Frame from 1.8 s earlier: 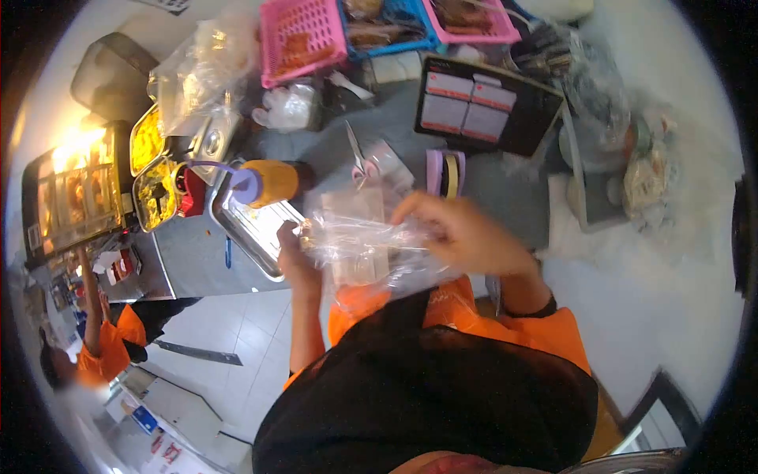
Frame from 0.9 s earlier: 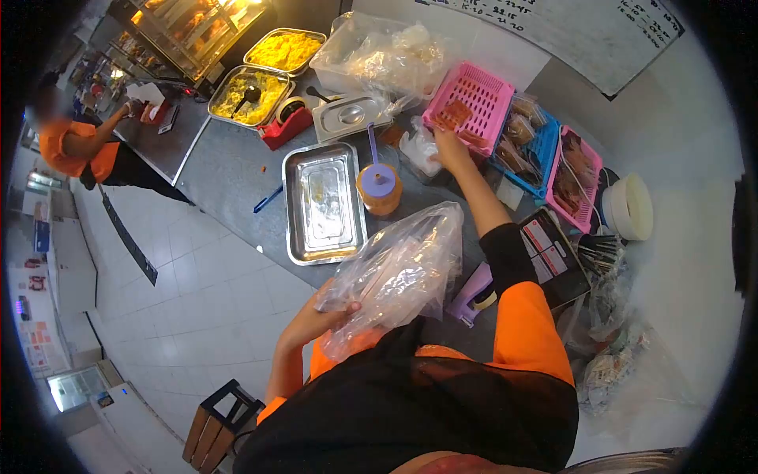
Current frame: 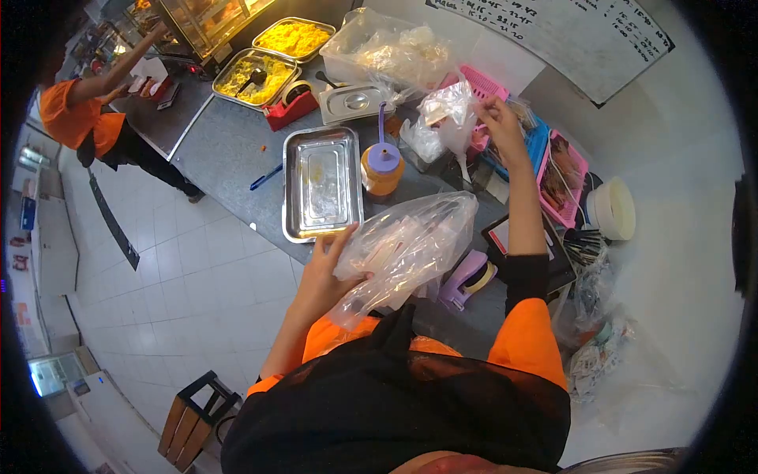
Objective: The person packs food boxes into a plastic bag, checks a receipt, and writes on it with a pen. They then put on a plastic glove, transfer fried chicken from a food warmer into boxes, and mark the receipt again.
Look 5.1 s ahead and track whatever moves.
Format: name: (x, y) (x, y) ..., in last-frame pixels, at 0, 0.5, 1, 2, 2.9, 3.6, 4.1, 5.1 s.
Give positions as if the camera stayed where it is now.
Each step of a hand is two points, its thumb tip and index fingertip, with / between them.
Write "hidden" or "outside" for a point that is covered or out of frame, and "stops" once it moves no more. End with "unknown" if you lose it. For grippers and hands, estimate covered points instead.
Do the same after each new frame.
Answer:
large clear plastic bag: (405, 255) (441, 301) (420, 337) (360, 265) (310, 236) (369, 316) (368, 315) (395, 306)
small translucent plastic bag: (450, 116) (474, 211) (406, 269) (428, 205) hidden hidden hidden hidden
closed red and white food boxes with receipt: (397, 249) (397, 249) (397, 249) (397, 249) (397, 249) (397, 249) (409, 266) (386, 317)
left hand: (371, 272)/(353, 233) (426, 263)/(420, 242) (385, 287)/(389, 271) (348, 211)/(358, 207) (283, 202)/(296, 192) (365, 253)/(363, 246) (375, 266)/(385, 233) (423, 298)/(432, 285)
right hand: (474, 109)/(477, 111) (513, 226)/(519, 224) (493, 269)/(504, 248) (447, 241)/(445, 229) (309, 266)/(308, 254) (418, 279)/(433, 269) (429, 271)/(437, 258) (426, 324)/(411, 304)

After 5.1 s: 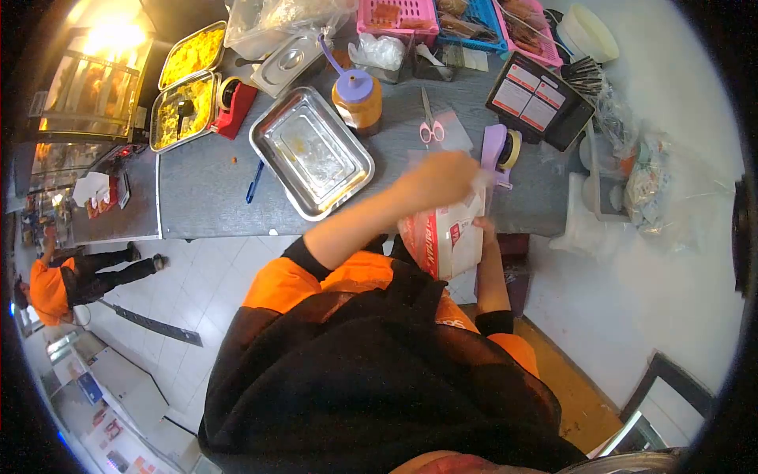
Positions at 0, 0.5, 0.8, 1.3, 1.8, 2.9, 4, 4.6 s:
large clear plastic bag: (450, 219) (456, 188) (430, 188) (415, 208) (453, 187) (460, 213) (414, 151) (428, 171)
closed red and white food boxes with receipt: (445, 235) (438, 191) (421, 185) (426, 193) (441, 213) (462, 214) (422, 174) (422, 174)
left hand: (474, 196)/(475, 178) (390, 186)/(412, 190) (382, 206)/(375, 202) (401, 154)/(412, 129) (438, 172)/(451, 125) (475, 210)/(487, 179) (422, 166)/(424, 164) (419, 182)/(427, 164)
right hand: (486, 220)/(461, 209) (483, 188)/(459, 174) (445, 177)/(443, 178) (387, 289)/(386, 275) (482, 236)/(496, 218) (408, 237)/(442, 215) (419, 46)/(420, 44) (450, 66)/(452, 64)

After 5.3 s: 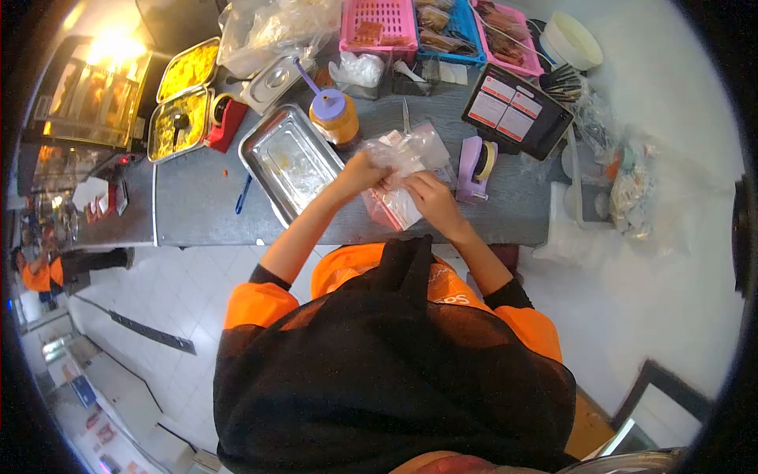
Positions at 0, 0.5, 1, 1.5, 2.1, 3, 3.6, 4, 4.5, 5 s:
large clear plastic bag: (400, 172) (396, 164) (393, 166) (395, 177) (405, 185) (411, 401) (436, 470) stops
closed red and white food boxes with receipt: (399, 190) (399, 190) (399, 190) (399, 190) (405, 183) (413, 404) (436, 464) stops
left hand: (393, 171)/(389, 165) (406, 186)/(404, 172) (408, 182)/(402, 173) (398, 182)/(406, 173) (391, 178)/(396, 161) (404, 417)/(409, 413) outside outside outside outside
right hand: (405, 191)/(403, 181) (419, 185)/(417, 179) (426, 186)/(427, 177) (482, 203)/(478, 201) (482, 208)/(494, 199) (383, 431)/(383, 439) outside outside outside outside

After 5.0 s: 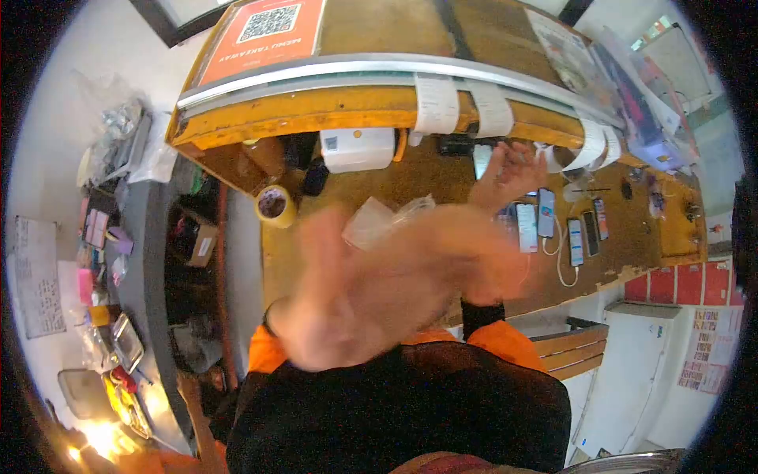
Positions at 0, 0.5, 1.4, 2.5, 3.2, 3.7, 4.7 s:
left hand: (296, 247)/(512, 322) (661, 274)/(669, 392) (406, 236)/(414, 249) (403, 272)/(405, 266) (420, 291)/(417, 281) (307, 352)/(312, 347) (176, 439)/(177, 434)
right hand: (497, 150)/(538, 152) (507, 165)/(546, 166) (449, 188)/(468, 172) (479, 247)/(488, 230) (490, 233)/(491, 225) (302, 357)/(287, 339) (176, 434)/(173, 436)

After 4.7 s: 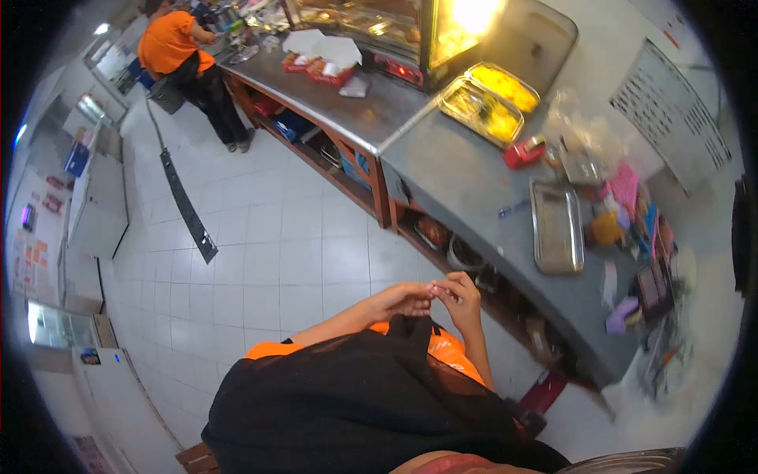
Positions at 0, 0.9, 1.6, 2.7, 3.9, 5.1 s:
printed order receipt: (332, 69) (315, 30) outside hidden hidden (449, 15)
open box of fried chicken and rice: (333, 71) (333, 71) (333, 71) (329, 71) (466, 165) (485, 168)
open box of fried chicken and rice: (301, 60) (301, 60) (301, 60) (303, 65) (370, 95) (430, 139)
left hand: (431, 283)/(434, 291) (320, 55)/(318, 54) (296, 21)/(300, 16) (288, 63)/(290, 70) (343, 83)/(345, 90) (449, 98)/(472, 72)
right hand: (435, 291)/(437, 282) (473, 251)/(477, 256) (454, 157)/(461, 153) (359, 72)/(360, 75) (502, 180)/(502, 191) (463, 105)/(460, 109)

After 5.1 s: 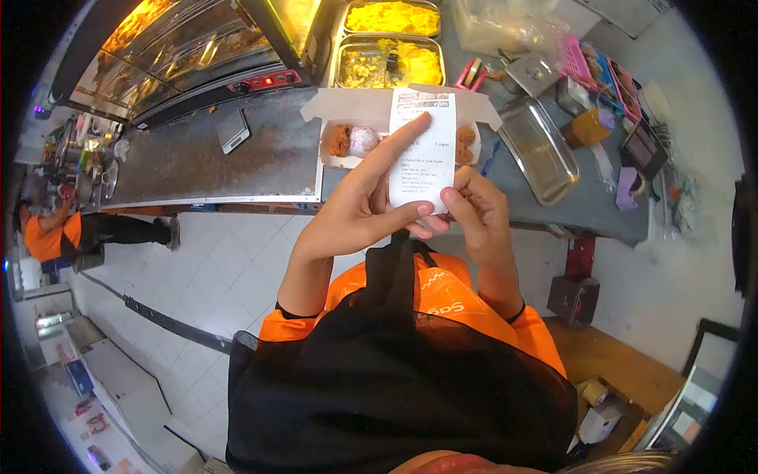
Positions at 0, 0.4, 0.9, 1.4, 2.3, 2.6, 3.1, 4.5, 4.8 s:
printed order receipt: (422, 150) (475, 225) (564, 218) (611, 188) (619, 150) (615, 163) (534, 177) hidden hidden
open box of fried chicken and rice: (467, 145) (467, 145) (467, 145) (467, 145) (467, 145) (467, 145) (467, 145) (333, 152) (301, 136)
open box of fried chicken and rice: (355, 142) (355, 142) (355, 142) (355, 142) (355, 142) (355, 142) (355, 142) (270, 168) (240, 164)
left hand: (427, 208)/(429, 118) (469, 282)/(488, 199) (559, 266)/(576, 197) (612, 222)/(621, 171) (624, 188)/(623, 132) (616, 194)/(617, 144) (539, 155)/(537, 149) (234, 180)/(240, 185) (245, 231)/(251, 229)
right hand: (446, 190)/(445, 200) (487, 265)/(482, 273) (566, 252)/(560, 260) (618, 198)/(608, 189) (626, 181)/(622, 186) (620, 168)/(615, 163) (541, 176)/(534, 173) (373, 133)/(376, 136) (340, 122)/(344, 122)

